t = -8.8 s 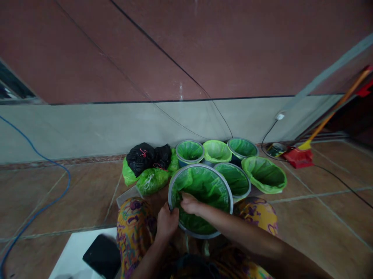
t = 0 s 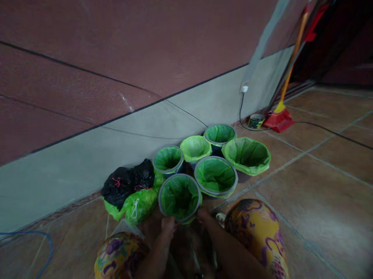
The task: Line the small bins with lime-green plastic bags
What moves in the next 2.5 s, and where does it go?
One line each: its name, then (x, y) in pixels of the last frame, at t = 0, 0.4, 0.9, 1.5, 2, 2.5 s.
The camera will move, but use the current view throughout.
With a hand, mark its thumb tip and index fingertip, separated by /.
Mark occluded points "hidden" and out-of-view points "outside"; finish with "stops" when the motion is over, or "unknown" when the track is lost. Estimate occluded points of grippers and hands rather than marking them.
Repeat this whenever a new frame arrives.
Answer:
small blue bin with grey rim and green liner: (180, 198) (175, 205) (169, 215) (168, 219) (168, 226) (170, 216)

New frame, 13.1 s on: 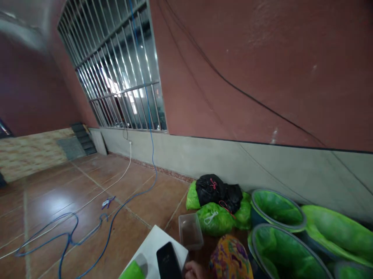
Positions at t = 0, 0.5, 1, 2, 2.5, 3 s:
small blue bin with grey rim and green liner: (286, 256) (291, 264) (289, 257) outside outside outside
right hand: (177, 268)/(177, 266) outside/(278, 270) (285, 271)/(274, 263) outside (295, 254)/(303, 267) (310, 259)/(315, 272)

